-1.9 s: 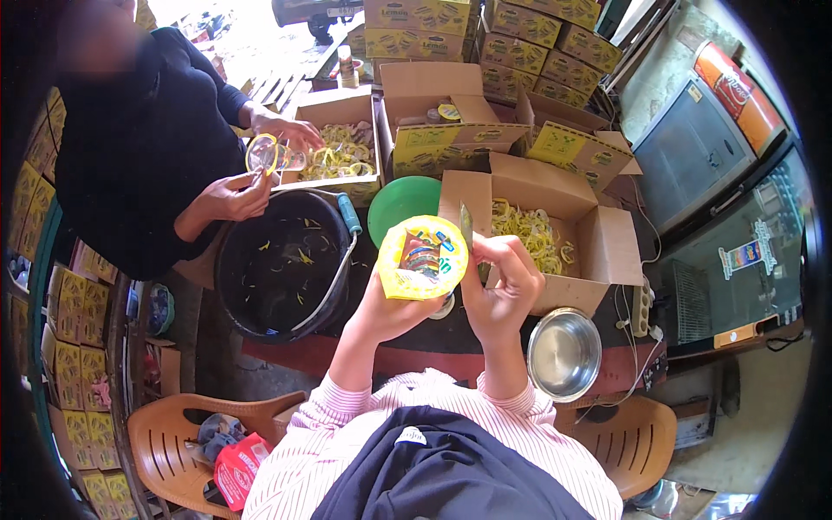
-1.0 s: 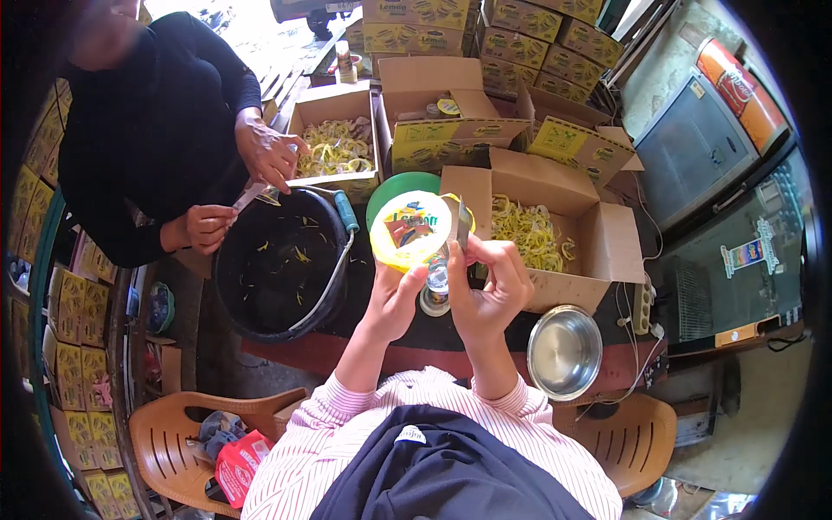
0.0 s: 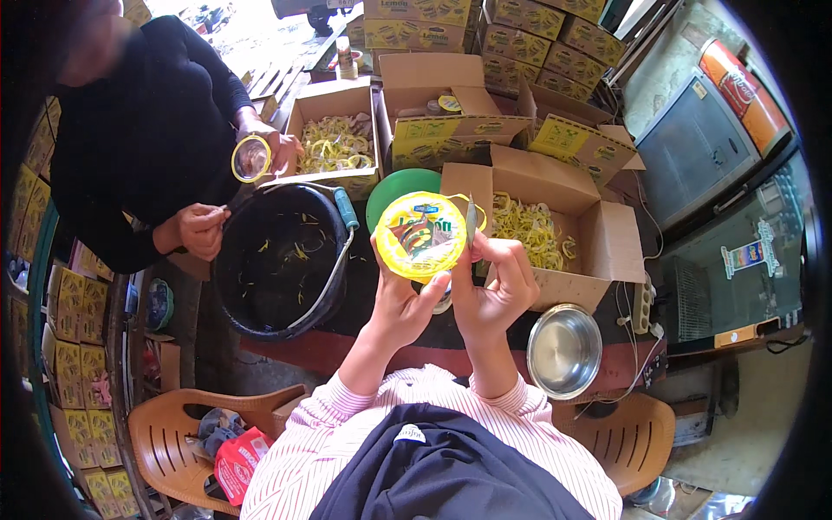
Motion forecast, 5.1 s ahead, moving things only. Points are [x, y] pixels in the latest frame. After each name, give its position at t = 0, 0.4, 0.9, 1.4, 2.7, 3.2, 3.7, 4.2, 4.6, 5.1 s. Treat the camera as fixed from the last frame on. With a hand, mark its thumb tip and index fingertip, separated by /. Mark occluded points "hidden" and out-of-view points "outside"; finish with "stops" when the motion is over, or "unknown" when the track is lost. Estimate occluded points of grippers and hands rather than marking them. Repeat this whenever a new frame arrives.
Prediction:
clear plastic cup with yellow lid: [421, 235] [423, 238] [472, 246] [529, 209] [536, 192] [541, 198] [539, 198] [544, 202] [535, 198] [537, 202]
small knife: [471, 224] [471, 220] [514, 218] [589, 219] [571, 191] stops
left hand: [445, 276]/[443, 242] [444, 282]/[440, 243] [473, 283]/[461, 223] [545, 237]/[538, 209] [550, 213]/[546, 197] [553, 220]/[546, 191] [552, 218]/[548, 206] [556, 224]/[548, 198] [544, 214]/[532, 192] [547, 222]/[535, 195]
right hand: [461, 245]/[470, 236] [462, 242]/[472, 230] [505, 241]/[517, 226] [583, 235]/[590, 227] [566, 203]/[573, 199] stops

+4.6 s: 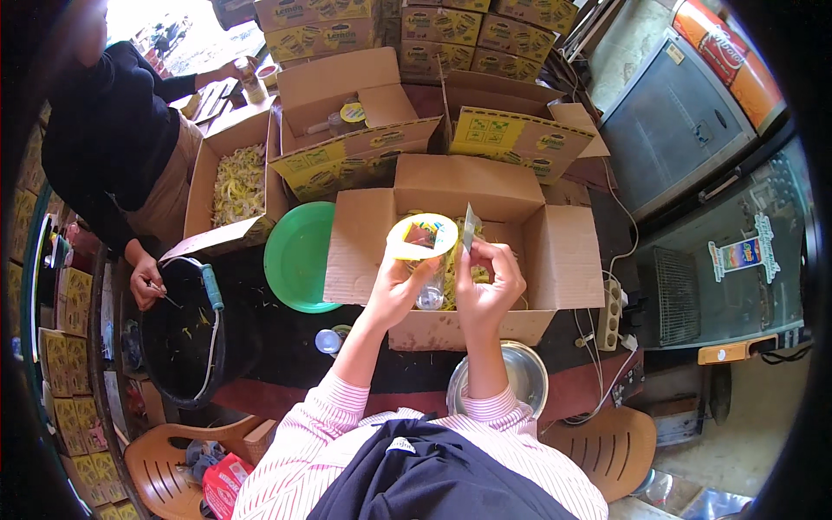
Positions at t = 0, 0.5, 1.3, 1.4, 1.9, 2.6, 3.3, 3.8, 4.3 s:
clear plastic cup with yellow lid: [422, 238] [425, 243] [417, 244] [416, 244] [406, 237] [398, 230] [402, 239] stops
small knife: [468, 231] [464, 232] [456, 231] [456, 232] [456, 231] [438, 226] [441, 223] [451, 226] [444, 233]
left hand: [432, 260]/[422, 228] [439, 269]/[424, 232] [432, 270]/[426, 240] [436, 269]/[428, 241] [425, 262]/[413, 228] [413, 252]/[402, 215] [425, 266]/[422, 243] [420, 265]/[410, 233] [423, 266]/[418, 240]
right hand: [464, 249]/[471, 246] [461, 252]/[467, 241] [454, 250]/[460, 244] [453, 252]/[460, 243] [454, 253]/[460, 244] [439, 250]/[445, 237] [440, 241]/[445, 232] [449, 249]/[453, 239] [446, 253]/[449, 242]

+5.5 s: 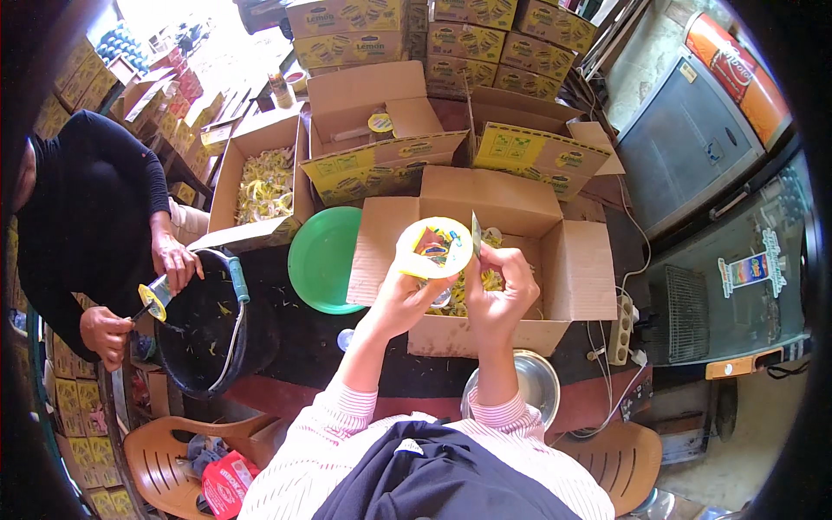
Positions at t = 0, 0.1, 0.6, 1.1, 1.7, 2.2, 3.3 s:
clear plastic cup with yellow lid: [434, 248] [436, 249] [441, 251] [442, 261] [444, 266] [437, 243] [437, 246]
left hand: [453, 276]/[452, 255] [454, 279]/[452, 256] [455, 279]/[452, 248] [453, 292]/[454, 258] [464, 299]/[453, 250] [453, 269]/[441, 230] [448, 270]/[441, 235]

